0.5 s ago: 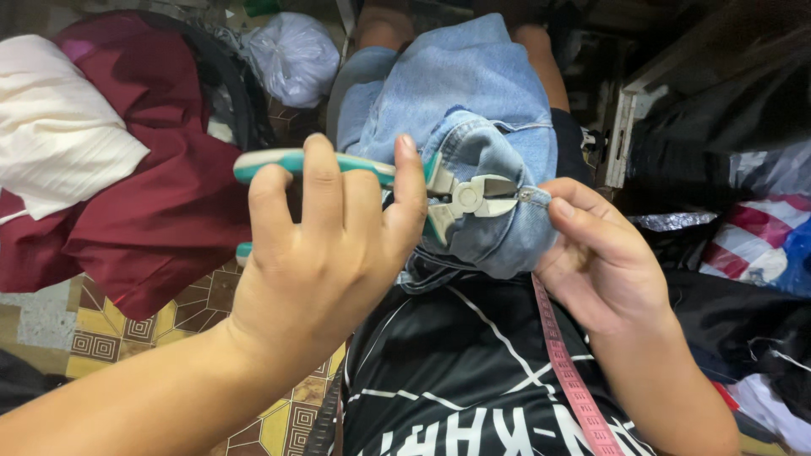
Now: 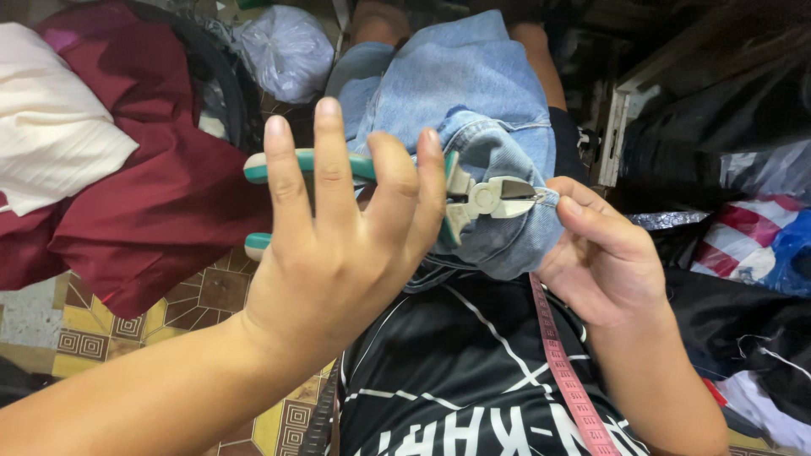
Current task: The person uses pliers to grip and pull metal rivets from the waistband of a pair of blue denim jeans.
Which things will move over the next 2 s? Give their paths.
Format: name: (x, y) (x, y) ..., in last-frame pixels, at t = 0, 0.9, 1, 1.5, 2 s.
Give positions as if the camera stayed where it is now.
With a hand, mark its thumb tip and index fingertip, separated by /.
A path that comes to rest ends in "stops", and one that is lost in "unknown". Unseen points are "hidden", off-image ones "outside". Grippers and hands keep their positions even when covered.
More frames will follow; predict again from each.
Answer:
teal-handled cutting pliers: (444, 198) (455, 212) (455, 214) (448, 212) (466, 202)
left hand: (411, 164)/(428, 136) (408, 193)/(421, 173) (409, 184)/(417, 171) (419, 185)/(407, 181) (411, 179)/(447, 150)
right hand: (565, 204)/(539, 197) (569, 217)/(548, 209) (569, 221)/(548, 211) (565, 222)/(545, 215) (579, 219)/(556, 218)

